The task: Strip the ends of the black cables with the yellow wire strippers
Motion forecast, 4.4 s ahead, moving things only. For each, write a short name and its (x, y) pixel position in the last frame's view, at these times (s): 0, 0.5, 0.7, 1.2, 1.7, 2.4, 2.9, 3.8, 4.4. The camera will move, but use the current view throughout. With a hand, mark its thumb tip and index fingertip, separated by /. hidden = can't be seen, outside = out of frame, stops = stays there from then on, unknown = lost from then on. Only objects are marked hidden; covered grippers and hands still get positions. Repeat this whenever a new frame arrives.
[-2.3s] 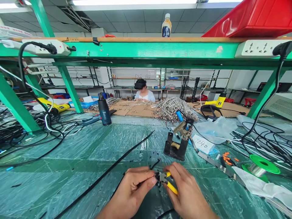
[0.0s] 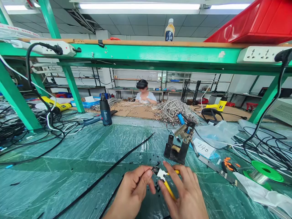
yellow wire strippers: (164, 179) (164, 179) (163, 179) (162, 180) (164, 179) (164, 181) (162, 183) (162, 187) (161, 184)
left hand: (152, 171)/(155, 181) (152, 172)/(156, 182) (153, 172)/(156, 181) (152, 171)/(158, 176) (151, 169)/(155, 177) (153, 174)/(152, 189) (153, 173)/(147, 193) (152, 173)/(151, 190) (153, 173)/(153, 187)
right hand: (162, 184)/(164, 164) (160, 185)/(163, 164) (160, 185)/(163, 165) (160, 188)/(158, 173) (161, 186)/(163, 166) (161, 186)/(163, 165) (161, 190)/(161, 171) (156, 193)/(155, 194) (159, 190)/(159, 173)

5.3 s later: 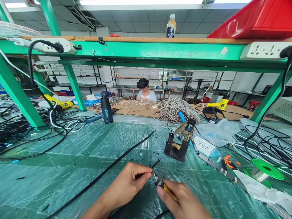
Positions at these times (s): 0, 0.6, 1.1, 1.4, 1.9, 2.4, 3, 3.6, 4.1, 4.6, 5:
yellow wire strippers: (162, 185) (163, 181) (170, 180) (174, 172) (165, 179) (162, 177) (175, 170) (175, 174) (175, 173) (176, 174) (194, 163)
black cable: (139, 176) (139, 176) (139, 175) (140, 173) (141, 175) (141, 174) (141, 173) (149, 179) (149, 180) (150, 183) (152, 194)
left hand: (153, 172)/(144, 187) (152, 172)/(148, 186) (152, 171)/(155, 180) (154, 170)/(157, 177) (155, 172)/(157, 184) (154, 170)/(157, 181) (154, 166)/(156, 168) (161, 175)/(161, 188) (160, 174)/(160, 193) (162, 179)/(161, 195) (161, 181)/(165, 198)
right hand: (159, 190)/(160, 198) (161, 185)/(162, 167) (174, 167)/(166, 184) (170, 175)/(168, 169) (164, 182)/(164, 169) (159, 180)/(161, 199) (177, 169)/(170, 169) (164, 178)/(163, 179) (164, 178)/(162, 181) (165, 178)/(162, 180) (178, 166)/(179, 170)

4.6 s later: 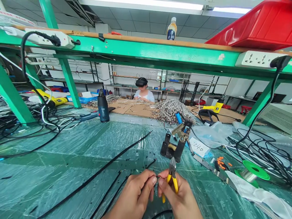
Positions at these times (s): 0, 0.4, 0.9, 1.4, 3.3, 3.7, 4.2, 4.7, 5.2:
yellow wire strippers: (172, 175) (189, 164) (172, 174) hidden (158, 183) (150, 194) (160, 176) (160, 178) (158, 181)
black cable: (145, 183) (147, 195) (150, 192) (159, 206) hidden hidden hidden hidden hidden
black cable: (99, 172) (99, 172) (99, 172) (99, 172) (131, 210) (145, 179) (134, 175) stops
left hand: (158, 179)/(156, 195) (157, 181)/(160, 199) (161, 179)/(164, 197) (146, 163)/(149, 163) (150, 205)/(146, 208) (151, 162)/(156, 164) (148, 165)/(151, 170) (149, 168)/(151, 176) (148, 172)/(142, 187)
right hand: (161, 179)/(158, 181) (174, 167)/(175, 170) (164, 175)/(162, 190) unknown

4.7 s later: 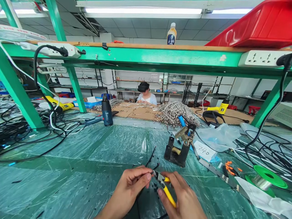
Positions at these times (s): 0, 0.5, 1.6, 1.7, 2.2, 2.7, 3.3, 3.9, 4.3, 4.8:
yellow wire strippers: (164, 184) (163, 187) (165, 192) (167, 187) (164, 184) (162, 185) stops
black cable: (138, 181) (136, 182) (137, 181) (137, 180) (137, 178) (138, 184) (139, 185) (139, 186) (139, 187) (140, 185)
left hand: (153, 174)/(155, 182) (152, 178)/(146, 194) (152, 178)/(147, 196) (152, 178)/(153, 190) (151, 172)/(154, 173) (152, 177)/(153, 188) (152, 179)/(154, 187) (151, 180)/(154, 186) (150, 181)/(156, 181) (150, 181)/(154, 178)
right hand: (162, 191)/(161, 176) (162, 196)/(159, 182) (163, 197)/(165, 197) (164, 191)/(169, 196) (161, 191)/(160, 178) (159, 195)/(160, 180) (159, 192)/(160, 181) (160, 193)/(160, 186) stops

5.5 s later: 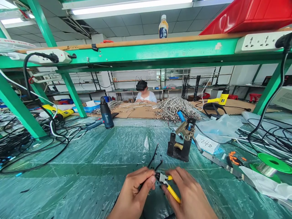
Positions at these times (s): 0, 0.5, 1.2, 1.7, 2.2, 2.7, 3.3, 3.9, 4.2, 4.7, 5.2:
black cable: (141, 185) (142, 184) (139, 183) (140, 184) (141, 185) (140, 178) (141, 181) (142, 183) (142, 183) (141, 181) (142, 185)
left hand: (155, 177)/(156, 193) (156, 177)/(156, 191) (152, 173)/(157, 180) (151, 174)/(157, 170) (150, 176)/(156, 167) (152, 168)/(156, 168) (155, 172)/(159, 180) (155, 175)/(159, 181) (154, 174)/(158, 186) (153, 173)/(158, 183) (154, 178)/(157, 187)
right hand: (167, 188)/(165, 180) (167, 187)/(165, 180) (166, 188)/(167, 174) (163, 188)/(164, 176) (158, 193)/(164, 201) (166, 184)/(167, 165) (166, 182)/(167, 161) (167, 187)/(168, 164) (169, 188)/(167, 167) (161, 200)/(157, 191) (169, 189)/(168, 165)

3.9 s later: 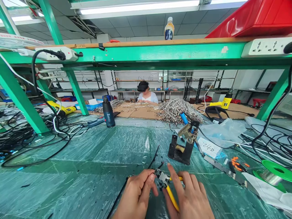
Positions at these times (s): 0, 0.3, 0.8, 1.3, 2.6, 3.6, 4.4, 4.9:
yellow wire strippers: (167, 182) (166, 183) (165, 188) (167, 184) (168, 184) (170, 185) (178, 184) (177, 184)
black cable: (143, 184) (143, 184) (142, 182) (143, 186) (143, 186) (143, 182) (152, 187) (154, 192)
left hand: (156, 177)/(160, 183) (156, 176)/(159, 188) (155, 174)/(159, 185) (156, 179)/(158, 189) (157, 176)/(159, 187) (156, 174)/(162, 185) (166, 184)/(166, 195) (168, 187)/(165, 209)
right hand: (168, 190)/(169, 166) (170, 191)/(168, 169) (162, 202)/(158, 194) (170, 191)/(169, 167) (172, 190)/(170, 169) (168, 193)/(159, 191) (168, 184)/(166, 185) (167, 186)/(167, 190)

